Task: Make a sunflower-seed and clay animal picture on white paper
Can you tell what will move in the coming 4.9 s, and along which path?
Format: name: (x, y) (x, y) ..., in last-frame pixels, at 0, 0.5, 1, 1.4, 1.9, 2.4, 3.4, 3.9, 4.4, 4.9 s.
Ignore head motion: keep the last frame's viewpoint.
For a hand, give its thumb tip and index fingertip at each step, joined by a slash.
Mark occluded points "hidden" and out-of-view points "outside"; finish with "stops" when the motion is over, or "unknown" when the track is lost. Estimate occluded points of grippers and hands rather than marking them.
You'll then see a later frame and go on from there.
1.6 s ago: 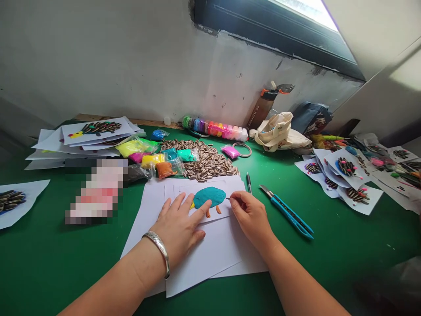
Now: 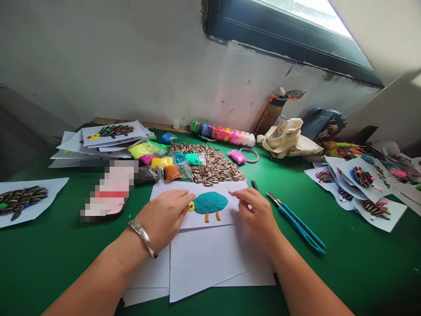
left hand: (187, 204)/(196, 197) (182, 203)/(194, 197) (177, 205)/(189, 205) (177, 206)/(190, 207) (178, 207)/(189, 209) (178, 209)/(189, 209) stops
right hand: (241, 200)/(230, 196) (232, 216)/(218, 219) (233, 221)/(217, 221) (234, 220)/(214, 220) (229, 221)/(214, 221) (230, 220)/(215, 220) (230, 222)/(214, 222) (223, 221)/(206, 221) (218, 220)/(204, 218) (221, 216)/(207, 213)

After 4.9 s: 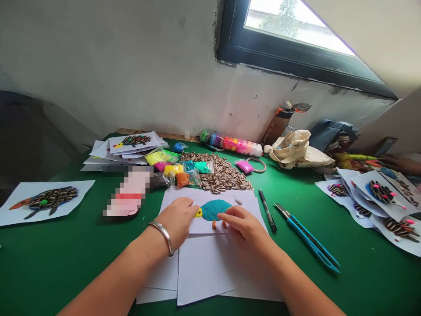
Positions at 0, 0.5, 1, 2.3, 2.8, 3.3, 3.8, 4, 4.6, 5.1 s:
striped sunflower seed: (238, 202) (238, 201) (225, 192) (216, 194) (216, 194) (215, 196) (213, 199) (212, 201) (206, 207) hidden
left hand: (186, 216)/(197, 217) (183, 217)/(198, 213) (183, 217)/(198, 213) (183, 218)/(199, 212) (184, 218)/(201, 210) (192, 210)/(202, 204) (194, 210)/(204, 205) (195, 209)/(204, 208) (197, 212)/(204, 216) (198, 215)/(204, 216)
right hand: (229, 223)/(215, 219) (241, 201)/(236, 199) (225, 193)/(219, 195) (227, 191)/(222, 193) (224, 192)/(219, 193) (219, 194)/(217, 202) (231, 188)/(225, 189) (218, 200)/(210, 201) (211, 206)/(204, 211) (212, 205)/(206, 213)

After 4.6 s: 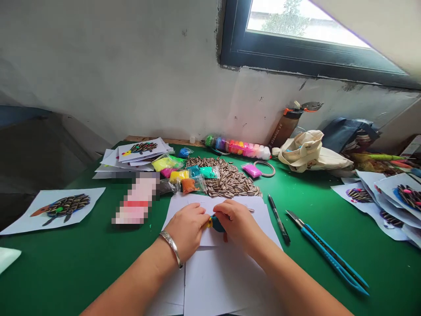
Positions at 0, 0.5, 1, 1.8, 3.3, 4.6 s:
striped sunflower seed: (251, 211) (251, 211) (251, 211) (251, 211) (251, 211) (247, 189)
left hand: (205, 220)/(211, 224) (205, 222)/(212, 224) (204, 225)/(211, 222) (204, 225)/(211, 223) (200, 227)/(213, 220) (204, 220)/(213, 218)
right hand: (219, 213)/(211, 218) (220, 212)/(214, 220) (218, 213)/(220, 226) (223, 216)/(223, 225) (225, 216)/(221, 225) (249, 195)/(244, 194)

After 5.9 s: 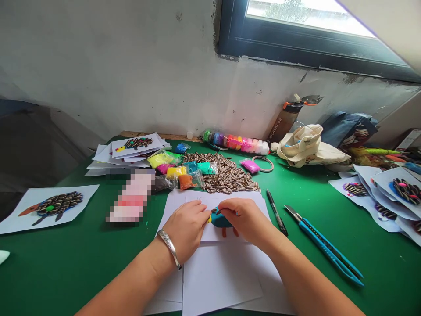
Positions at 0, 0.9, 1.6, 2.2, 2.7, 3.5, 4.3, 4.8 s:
striped sunflower seed: hidden hidden hidden hidden hidden hidden (229, 185) (222, 203)
right hand: (224, 211)/(219, 222) (218, 211)/(215, 216) (219, 210)/(216, 215) (220, 212)/(223, 221) (232, 196)/(228, 200) (229, 196)/(229, 200) (235, 190)/(227, 189) (227, 203)/(222, 204)

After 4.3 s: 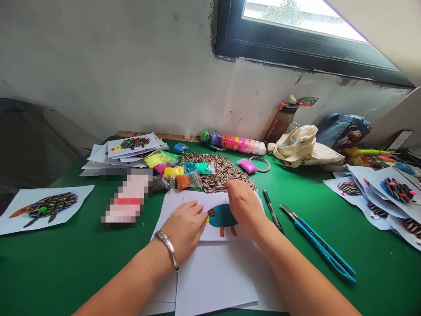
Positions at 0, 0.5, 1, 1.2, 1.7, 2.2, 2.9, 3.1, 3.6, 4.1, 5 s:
striped sunflower seed: (226, 185) (219, 203) (214, 209) stops
right hand: (232, 190)/(224, 189) (224, 203)/(219, 204) (221, 212)/(215, 222) (220, 213)/(212, 222) (217, 211)/(212, 219) (217, 211)/(215, 221) (218, 212)/(215, 220) (220, 214)/(221, 226) (222, 215)/(222, 228) (220, 215)/(222, 227) (230, 199)/(224, 202)

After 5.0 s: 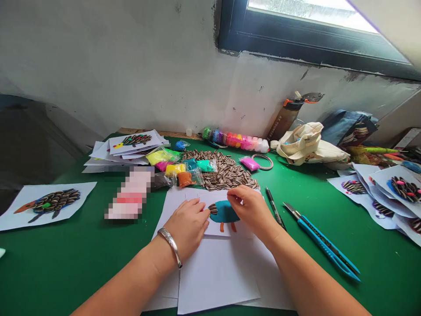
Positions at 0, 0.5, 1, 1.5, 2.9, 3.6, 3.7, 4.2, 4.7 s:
striped sunflower seed: hidden hidden (225, 191) (225, 190) (218, 214) (218, 213) (217, 214) stops
left hand: (206, 219)/(211, 218) (205, 220)/(211, 214) (206, 219)/(209, 212) (206, 220)/(211, 208) (206, 221)/(212, 211) (207, 219)/(211, 219) stops
right hand: (232, 196)/(226, 200) (233, 190)/(227, 190) (231, 191)/(231, 197) (230, 191)/(225, 194) (223, 217)/(217, 218) (222, 212)/(218, 218) (222, 214)/(218, 220) (222, 218)/(213, 220) (222, 214)/(214, 216)

